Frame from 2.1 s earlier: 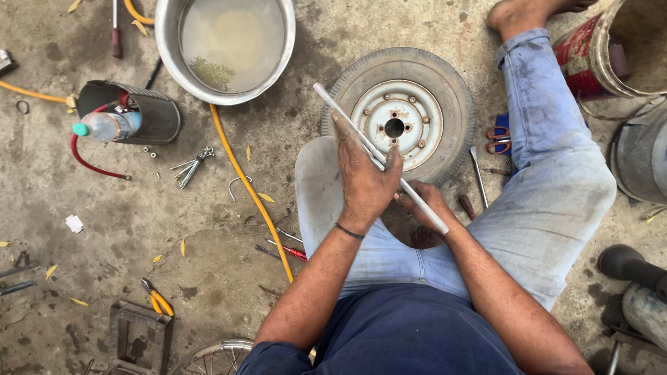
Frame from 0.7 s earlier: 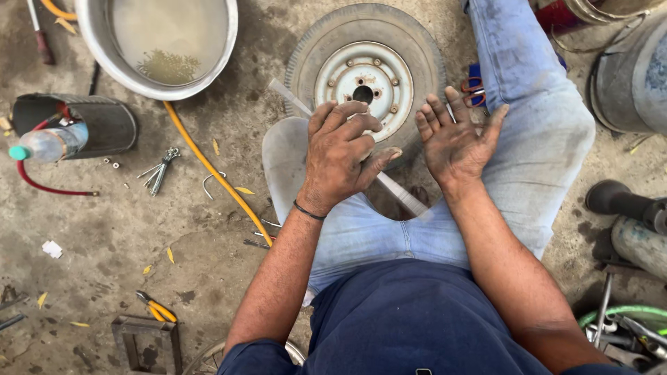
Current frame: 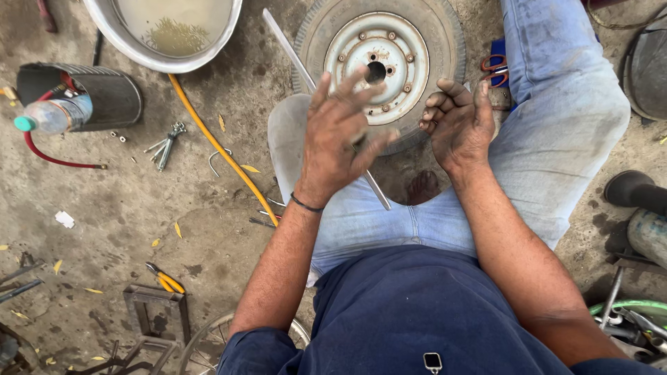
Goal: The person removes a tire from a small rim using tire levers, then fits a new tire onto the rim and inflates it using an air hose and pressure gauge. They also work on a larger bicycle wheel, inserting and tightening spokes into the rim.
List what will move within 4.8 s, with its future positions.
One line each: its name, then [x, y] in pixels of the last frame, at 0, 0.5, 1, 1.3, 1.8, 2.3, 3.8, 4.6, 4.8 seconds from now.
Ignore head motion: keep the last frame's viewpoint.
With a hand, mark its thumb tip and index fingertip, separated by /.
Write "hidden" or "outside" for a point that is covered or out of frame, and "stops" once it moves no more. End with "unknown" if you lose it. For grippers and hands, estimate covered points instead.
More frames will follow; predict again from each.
metal T-handle socket wrench: [328, 112] [371, 102] [355, 111] [374, 111] [365, 125] [347, 113] [432, 41] [409, 2] [435, 39]
left hand: [383, 124]/[354, 91] [386, 111]/[355, 78] [385, 118]/[362, 51] [373, 145]/[369, 85] [358, 115]/[329, 81] [379, 55]/[370, 32] [278, 106]/[271, 99] [437, 15]/[458, 8] [459, 63]/[455, 31]
right hand: [489, 88]/[442, 90] [464, 95]/[428, 99] [449, 99]/[424, 101] [450, 89]/[438, 90] [408, 52]/[434, 71] [400, 150]/[414, 153] [463, 80]/[465, 62] [416, 138]/[422, 134] [409, 134]/[413, 137]

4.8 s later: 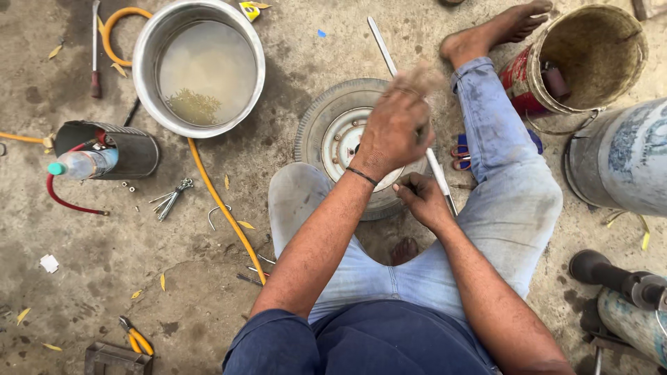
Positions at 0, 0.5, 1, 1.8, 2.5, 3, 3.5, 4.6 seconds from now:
metal T-handle socket wrench: [413, 118] [398, 94] [387, 80] [402, 99] [387, 87] [404, 99] [397, 93] [412, 114]
left hand: [430, 135]/[427, 113] [426, 102]/[417, 86] [404, 81]/[391, 64] [410, 75]/[382, 26] [405, 86]/[390, 38] [433, 60]/[421, 43] [425, 87]/[446, 48] [429, 79]/[402, 32]
right hand: [395, 190]/[398, 193] [389, 205]/[397, 198] [390, 203]/[395, 195] [390, 203]/[397, 195] [386, 205]/[398, 200] [389, 207]/[397, 199] [393, 205]/[400, 196] [451, 160]/[431, 162]

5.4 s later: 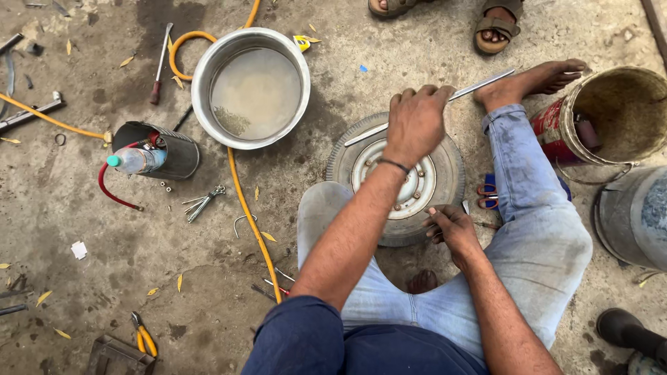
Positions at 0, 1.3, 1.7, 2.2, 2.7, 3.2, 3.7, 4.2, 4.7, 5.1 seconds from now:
metal T-handle socket wrench: [430, 107] [444, 131] [437, 133] [412, 136] [433, 166] [429, 195] [442, 194] [464, 199] [430, 204] [438, 180]
left hand: [436, 117]/[447, 91] [465, 128]/[456, 122] [477, 116]/[459, 102] [450, 120]/[436, 102] [362, 182]/[358, 173] [372, 185]/[365, 180] [454, 192]/[422, 156] [490, 216]/[480, 200] [468, 200]/[452, 184] [456, 193]/[466, 145]
right hand: [433, 209]/[428, 211] [491, 85]/[501, 82] [460, 152]/[475, 146] [421, 142]/[423, 131] [423, 171]/[443, 173] [420, 202]/[420, 195] [487, 185]/[466, 190] [411, 242]/[413, 218] [406, 241]/[408, 225] [408, 237]/[410, 225]

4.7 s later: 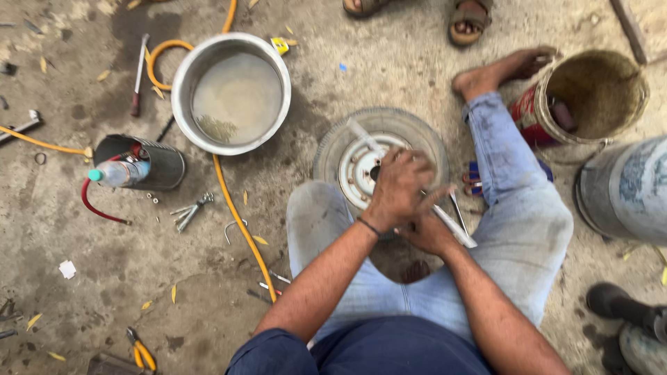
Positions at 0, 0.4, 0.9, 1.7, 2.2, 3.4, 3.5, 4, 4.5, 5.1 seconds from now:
metal T-handle socket wrench: [414, 184] [420, 160] [433, 185] [424, 160] [442, 168] [445, 169] [438, 159] [433, 164] [441, 155] [425, 172]
left hand: [449, 178]/[434, 163] [438, 172]/[446, 125] [466, 183]/[450, 165] [457, 167]/[451, 149] [475, 171]/[465, 158] [481, 181]/[463, 166] [475, 163]/[455, 141] [480, 183]/[467, 159] [466, 176]/[459, 147] [478, 179]/[460, 151]

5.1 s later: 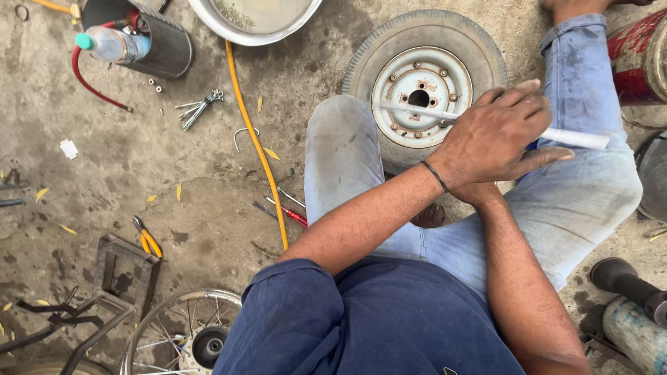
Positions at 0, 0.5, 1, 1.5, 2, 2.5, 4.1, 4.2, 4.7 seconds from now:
metal T-handle socket wrench: [492, 124] [478, 111] [498, 92] [460, 88] [484, 83] [401, 18] [400, 18] [408, 16] [444, 8]
left hand: [562, 143]/[548, 102] [515, 102]/[529, 55] [555, 68]/[578, 5] [370, 61]/[367, 43] [375, 67]/[374, 58] [401, 59]/[398, 50] [445, 49]/[428, 37] [440, 25]/[420, 12] [487, 6]/outside
right hand: [432, 168]/[438, 147] [555, 89]/[532, 96] [447, 155]/[466, 132] [444, 96]/[461, 87] [472, 89]/[477, 82] [405, 23]/[410, 19] [441, 142]/[445, 140] [432, 146]/[441, 144] [425, 154]/[435, 148]

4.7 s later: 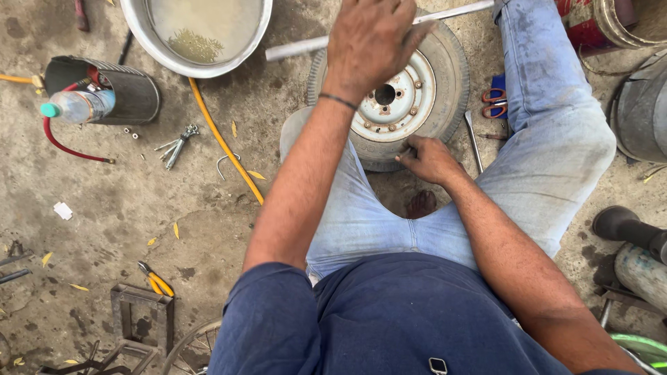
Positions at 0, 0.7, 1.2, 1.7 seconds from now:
metal T-handle socket wrench: [380, 29] [348, 38] [330, 45] [363, 59]
left hand: [420, 21]/[396, 16] [385, 26]/outside [353, 16]/outside [385, 15]/[360, 11]

